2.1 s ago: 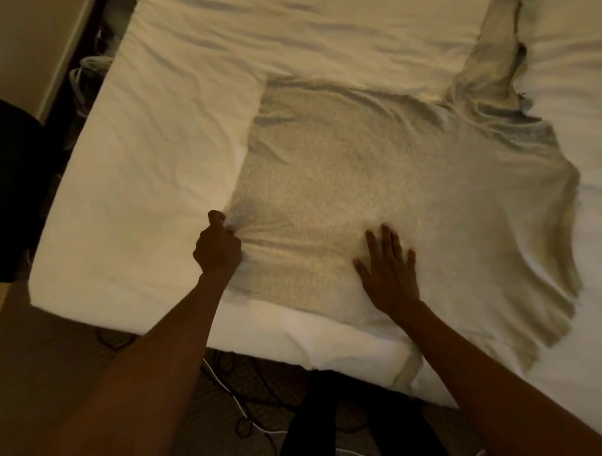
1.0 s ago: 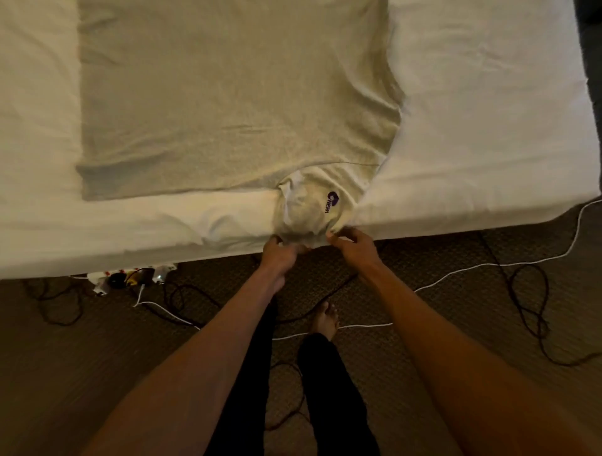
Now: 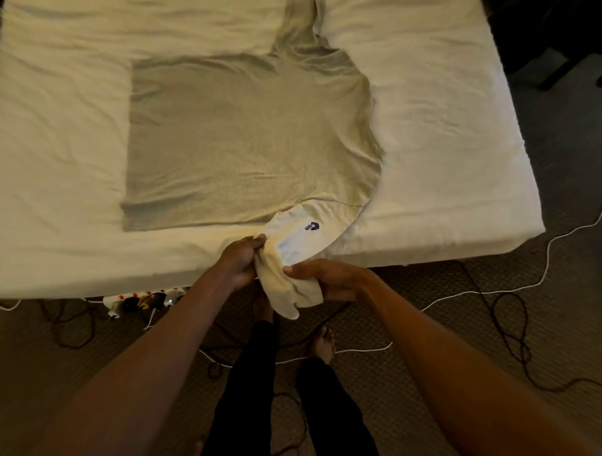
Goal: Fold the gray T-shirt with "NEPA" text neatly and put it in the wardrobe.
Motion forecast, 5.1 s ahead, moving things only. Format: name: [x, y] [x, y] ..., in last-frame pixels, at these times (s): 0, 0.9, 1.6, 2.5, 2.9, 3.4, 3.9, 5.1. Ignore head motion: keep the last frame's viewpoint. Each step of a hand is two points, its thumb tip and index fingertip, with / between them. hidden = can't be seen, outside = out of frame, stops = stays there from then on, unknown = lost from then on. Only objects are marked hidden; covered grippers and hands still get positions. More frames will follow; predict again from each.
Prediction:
gray long-sleeved NEPA T-shirt: [256, 143] [250, 124] [255, 131] [251, 115] [242, 117] [227, 105] [239, 112] [241, 114]
left hand: [267, 237]/[272, 238] [247, 172]/[250, 181] [255, 148]/[225, 159] [234, 126]/[232, 124] [178, 203]/[173, 198] [143, 178]/[140, 176] [142, 169]/[132, 174] [235, 92]/[227, 118]
right hand: [284, 270]/[276, 277] [290, 153]/[301, 160] [346, 202]/[353, 195] [328, 132]/[330, 123] [201, 195]/[201, 185] [193, 172]/[213, 172] [221, 167]/[232, 166] [314, 137]/[328, 129]

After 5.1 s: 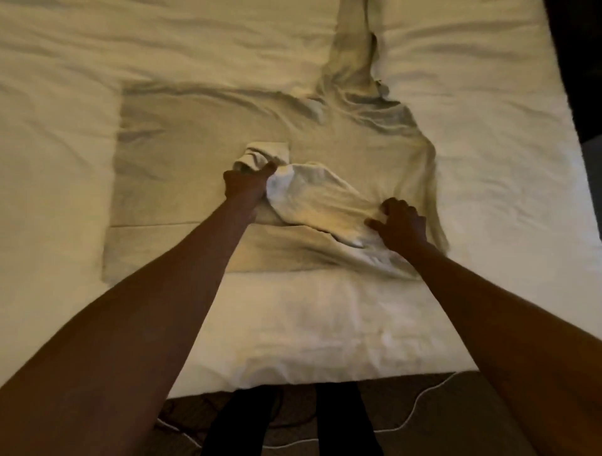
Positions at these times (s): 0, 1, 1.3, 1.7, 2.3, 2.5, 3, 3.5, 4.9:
gray long-sleeved NEPA T-shirt: [277, 183] [292, 182] [292, 179] [296, 182] [303, 182] [294, 178] [293, 179] [289, 174] [287, 187]
left hand: [275, 158]/[252, 177] [351, 211]/[319, 228] [330, 216]/[321, 210] [339, 229]/[337, 215] [371, 261]/[360, 246] [344, 171]/[336, 174] [317, 95]/[316, 96] [213, 64]/[222, 66] [128, 231]/[123, 220]
right hand: [368, 220]/[384, 208] [372, 179]/[380, 183] [392, 176]/[395, 183] [414, 233]/[438, 241] [450, 264]/[456, 241] [400, 224]/[425, 185] [333, 137]/[351, 135] [354, 133]/[368, 133] [274, 220]/[268, 212]

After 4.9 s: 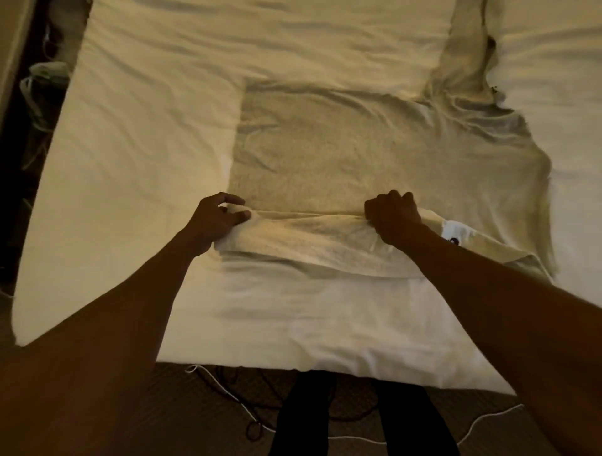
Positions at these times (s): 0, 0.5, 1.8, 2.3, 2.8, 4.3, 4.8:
gray long-sleeved NEPA T-shirt: [386, 188] [388, 186] [388, 186] [388, 186] [386, 188] [382, 201] [390, 191]
left hand: [251, 214]/[246, 203] [246, 201]/[225, 186] [457, 219]/[457, 215] [456, 84]/[449, 76] [456, 60]/[437, 56] [449, 65]/[427, 70] [450, 50]/[438, 54]
right hand: [376, 218]/[369, 210] [386, 210]/[390, 188] [525, 241]/[535, 216] [510, 88]/[527, 83] [487, 47]/[491, 52] [450, 96]/[474, 86] [490, 57]/[480, 74]

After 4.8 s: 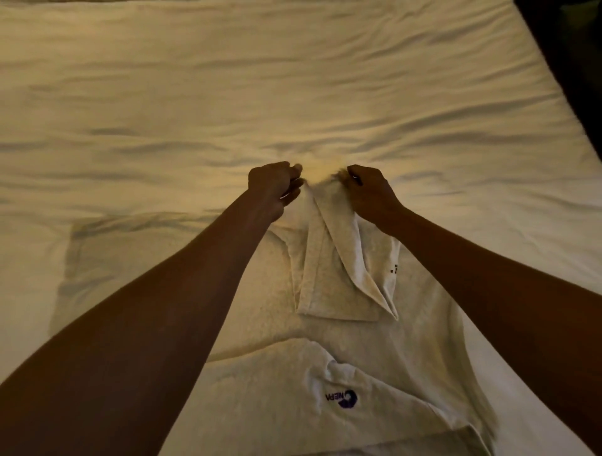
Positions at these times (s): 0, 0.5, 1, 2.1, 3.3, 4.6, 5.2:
gray long-sleeved NEPA T-shirt: [277, 329] [259, 363] [257, 369] [258, 362] [258, 370] [256, 377] [267, 367]
left hand: [299, 167]/[293, 168] [266, 237]/[262, 233] [243, 309]/[244, 313] [138, 308]/[133, 305] [52, 325]/[46, 332] [147, 320]/[142, 298] [322, 309]/[313, 294]
right hand: [344, 170]/[339, 188] [280, 271]/[281, 277] [324, 449]/[314, 451] [414, 290]/[424, 300] [181, 346]/[174, 335] [210, 341]/[221, 301] [391, 345]/[425, 328]

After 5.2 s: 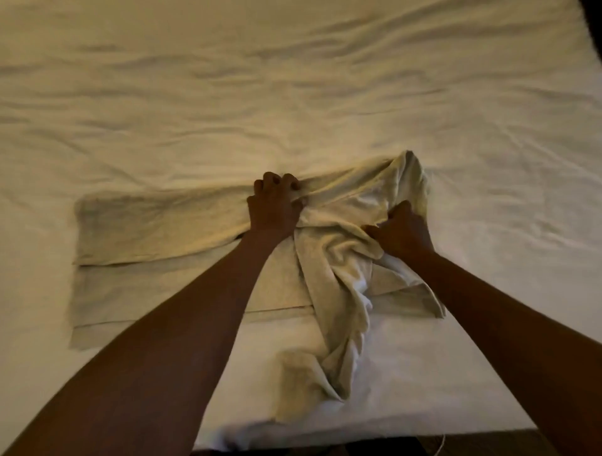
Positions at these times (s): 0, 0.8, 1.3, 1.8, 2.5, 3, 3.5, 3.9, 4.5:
gray long-sleeved NEPA T-shirt: [259, 249] [257, 253] [259, 253] [259, 256] [231, 275] [235, 261] [251, 253] [257, 251] [241, 251]
left hand: [304, 200]/[296, 189] [350, 216]/[340, 194] [352, 225]/[343, 198] [326, 408]/[332, 381] [196, 211]/[204, 189] [95, 208]/[104, 204] [105, 239]/[105, 221] [87, 206]/[92, 226] [201, 206]/[195, 190]
right hand: [362, 224]/[395, 213] [378, 217]/[401, 221] [393, 227]/[401, 242] [344, 307]/[385, 314] [342, 235]/[358, 228] [328, 211]/[329, 209] [312, 174]/[321, 182] [311, 179]/[323, 179] [273, 208]/[284, 201]

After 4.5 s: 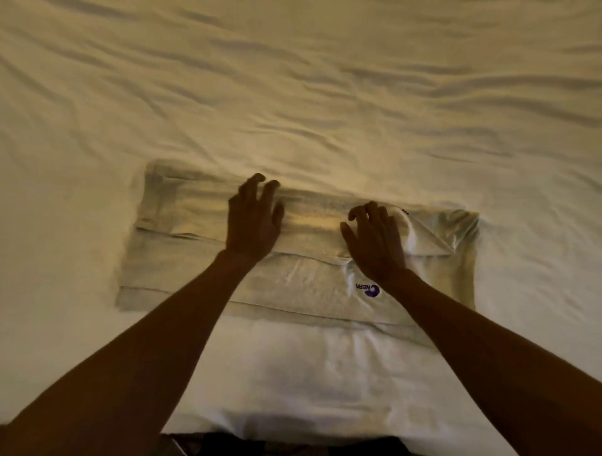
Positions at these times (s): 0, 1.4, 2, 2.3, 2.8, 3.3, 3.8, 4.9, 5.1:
gray long-sleeved NEPA T-shirt: [303, 256] [265, 287] [276, 292] [324, 297] [391, 285] [397, 272] [385, 264] hidden hidden
left hand: [279, 205]/[274, 187] [147, 255]/[128, 261] [132, 268]/[122, 281] [230, 288]/[190, 303] [455, 322]/[448, 327] [503, 357]/[469, 321] [461, 334]/[460, 316] unknown
right hand: [346, 224]/[355, 220] [150, 193]/[129, 181] [165, 204]/[168, 188] [253, 192]/[249, 183] [462, 238]/[453, 241] [504, 239]/[469, 230] [479, 239]/[465, 233] unknown

